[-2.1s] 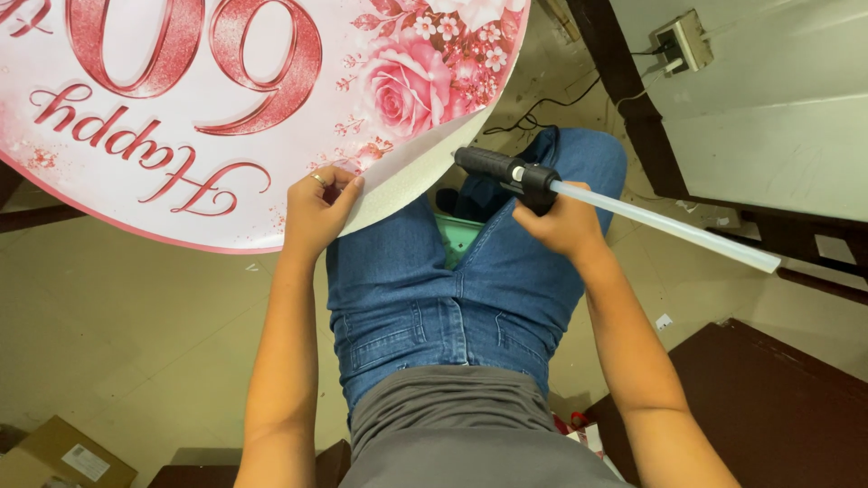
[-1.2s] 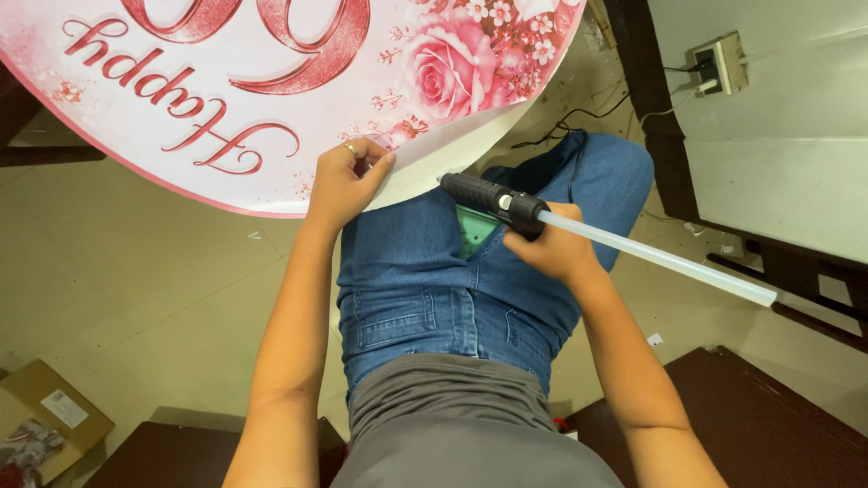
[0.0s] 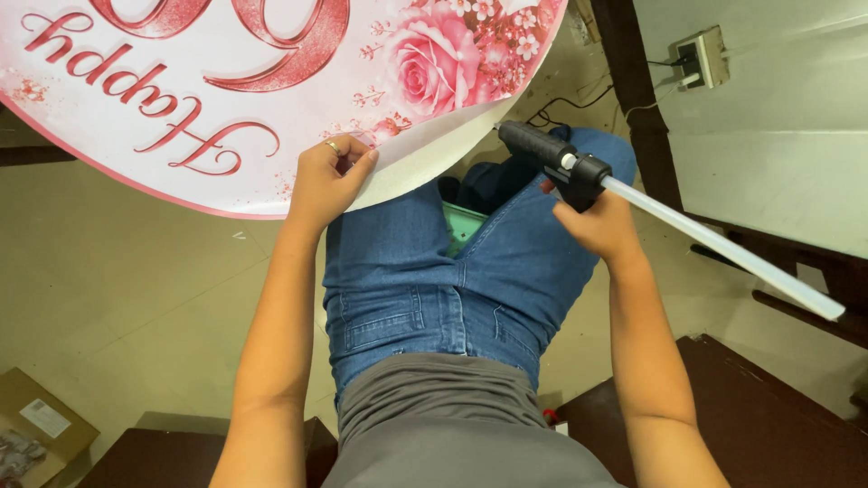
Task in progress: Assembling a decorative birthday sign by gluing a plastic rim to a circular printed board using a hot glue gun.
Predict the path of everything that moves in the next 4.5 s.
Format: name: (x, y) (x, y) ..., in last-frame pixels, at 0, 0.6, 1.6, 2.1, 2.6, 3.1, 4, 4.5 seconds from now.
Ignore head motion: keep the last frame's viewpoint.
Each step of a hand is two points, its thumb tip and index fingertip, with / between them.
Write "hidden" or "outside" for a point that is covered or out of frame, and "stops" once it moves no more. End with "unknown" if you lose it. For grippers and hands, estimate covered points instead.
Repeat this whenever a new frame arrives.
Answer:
black hot glue gun: (560, 163) (556, 161) (534, 178) (494, 199) (466, 213) (439, 223) (467, 208) (476, 202)
round pink floral birthday sign: (274, 68) (274, 65) (275, 73) (270, 78) (267, 87) (266, 91) stops
right hand: (560, 205)/(552, 177) (551, 198)/(557, 185) (535, 211)/(539, 201) (504, 228)/(513, 216) (483, 238)/(492, 227) (459, 248)/(470, 237) (484, 239)/(481, 222) (489, 230)/(496, 219)

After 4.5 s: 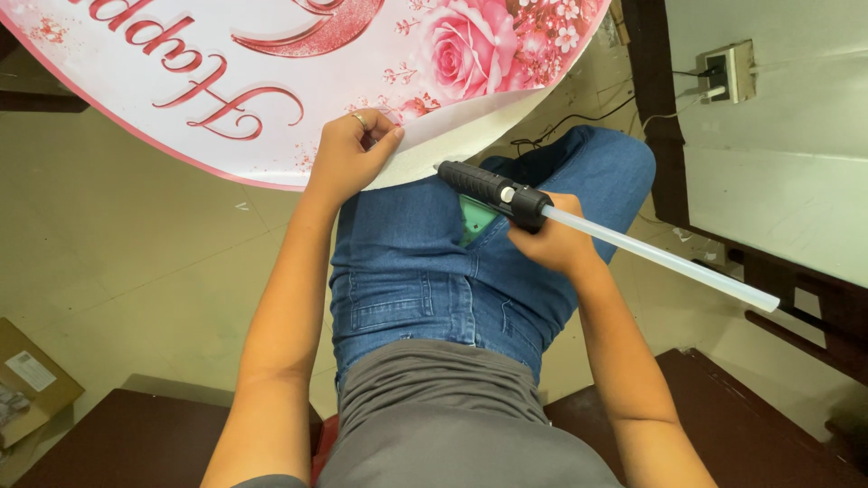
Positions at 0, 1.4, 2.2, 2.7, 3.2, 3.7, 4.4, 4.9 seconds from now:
black hot glue gun: (502, 195) (528, 184) (543, 177) (558, 173) (576, 172) (544, 177) (576, 164) (589, 155)
right hand: (512, 224)/(519, 215) (531, 217)/(539, 207) (544, 216)/(540, 199) (557, 225)/(545, 172) (558, 223)/(553, 169) (535, 211)/(535, 194) (561, 195)/(570, 185) (574, 186)/(579, 183)

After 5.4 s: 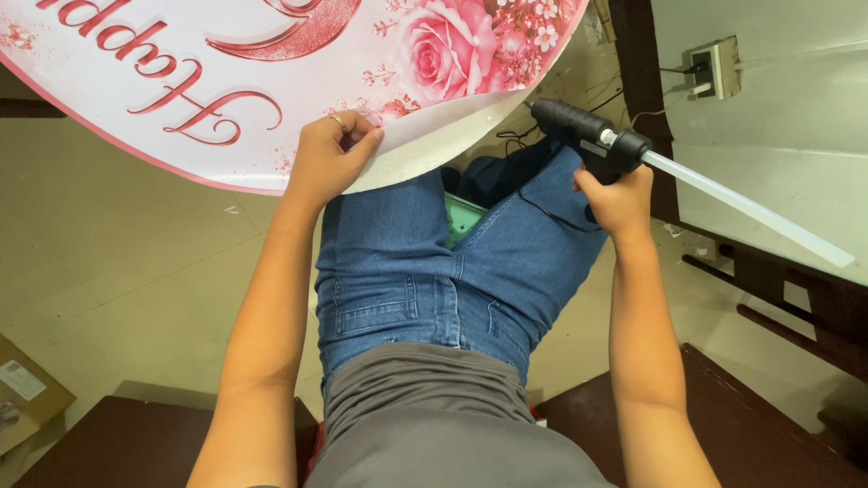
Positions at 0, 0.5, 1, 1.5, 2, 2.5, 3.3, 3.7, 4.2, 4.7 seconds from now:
black hot glue gun: (597, 140) (680, 111) (674, 117) (661, 123) (619, 130) (637, 134) (643, 131) (640, 129) (645, 128) (647, 132)
round pink floral birthday sign: (282, 57) (293, 46) outside stops
left hand: (379, 133)/(372, 140) (403, 181)/(405, 158) (447, 116)/(478, 94) (459, 130)/(487, 99) (342, 122)/(330, 80) (393, 138)/(393, 103) (512, 119)/(523, 51) (462, 164)/(459, 88) (432, 217)/(442, 163) (484, 201)/(510, 153)
right hand: (581, 170)/(582, 169) (648, 129)/(648, 121) (648, 130)/(641, 115) (637, 145)/(623, 128) (606, 157)/(587, 157) (621, 155)/(600, 153) (627, 150)/(606, 148) stops

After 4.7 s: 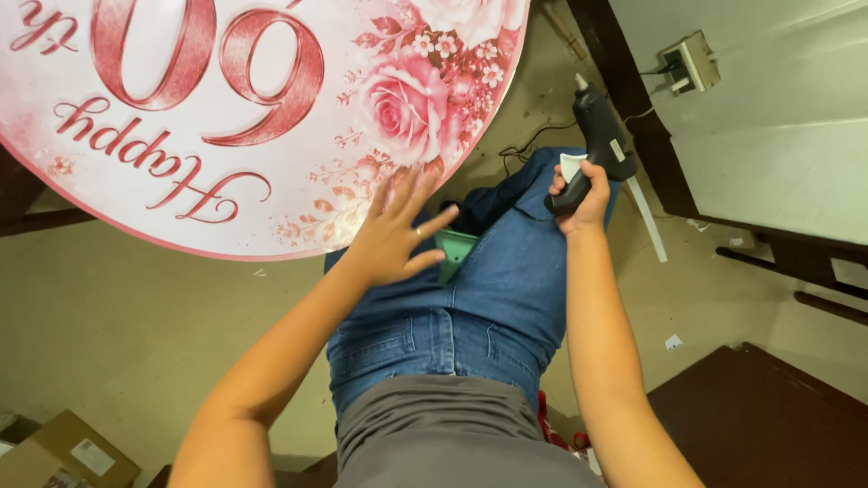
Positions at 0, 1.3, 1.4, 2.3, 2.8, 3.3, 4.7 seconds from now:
left hand: (445, 254)/(457, 206) (497, 259)/(508, 195) (494, 310)/(522, 250) (503, 340)/(536, 283) (495, 327)/(535, 277) (501, 321)/(526, 261) (446, 261)/(438, 192)

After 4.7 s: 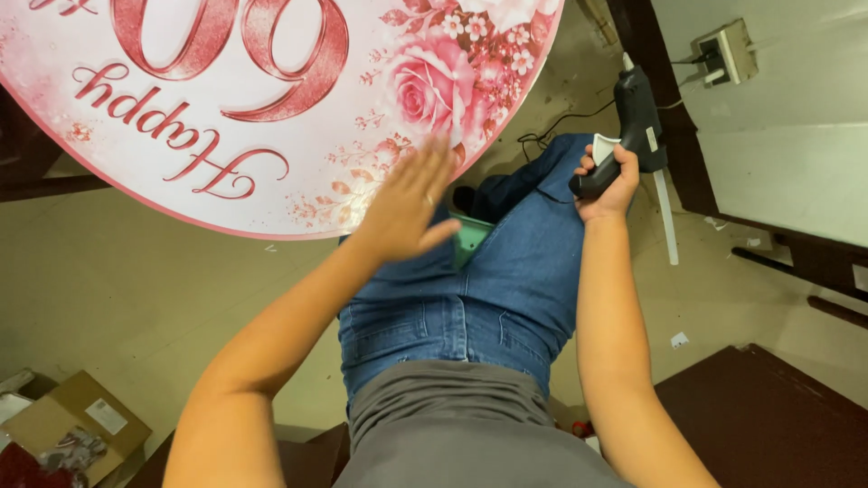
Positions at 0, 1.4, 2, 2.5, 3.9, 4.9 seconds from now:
round pink floral birthday sign: (271, 79) (271, 79) (271, 79) (271, 79) (283, 42) (315, 37)
left hand: (464, 244)/(459, 173) (486, 104)/(465, 27) (500, 215)/(509, 151) (465, 236)/(469, 173) (336, 226)/(325, 170) (343, 242)/(356, 194)

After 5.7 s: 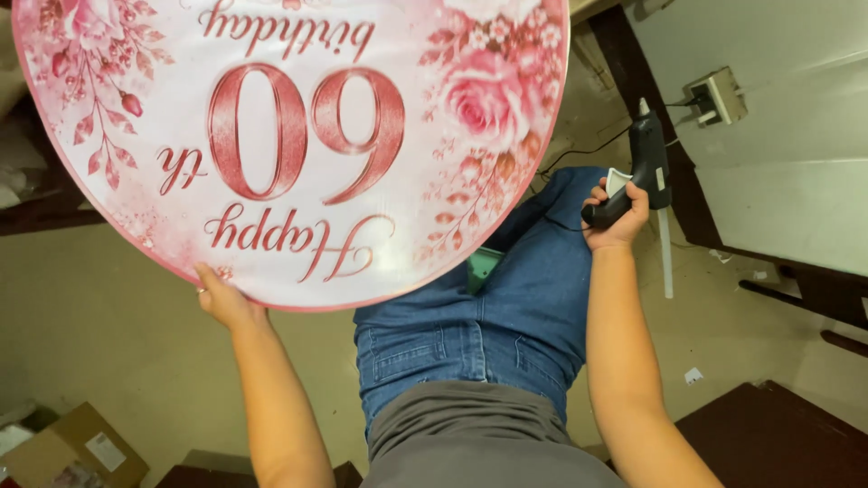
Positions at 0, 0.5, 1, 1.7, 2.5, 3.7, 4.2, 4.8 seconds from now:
black hot glue gun: (646, 165) (639, 164) (636, 185) (633, 219) (630, 245) (630, 267) (634, 264) (649, 209)
round pink floral birthday sign: (293, 115) (307, 99) outside stops
left hand: (200, 261)/(212, 250) (244, 227)/(186, 226) (338, 85)/(315, 46) (360, 22)/outside outside unknown
right hand: (633, 183)/(612, 177) (626, 182)/(605, 175) (624, 205)/(601, 199) (622, 240)/(601, 233) (621, 268)/(597, 264) (625, 286)/(601, 276) (632, 278)/(613, 267) (643, 229)/(619, 226)

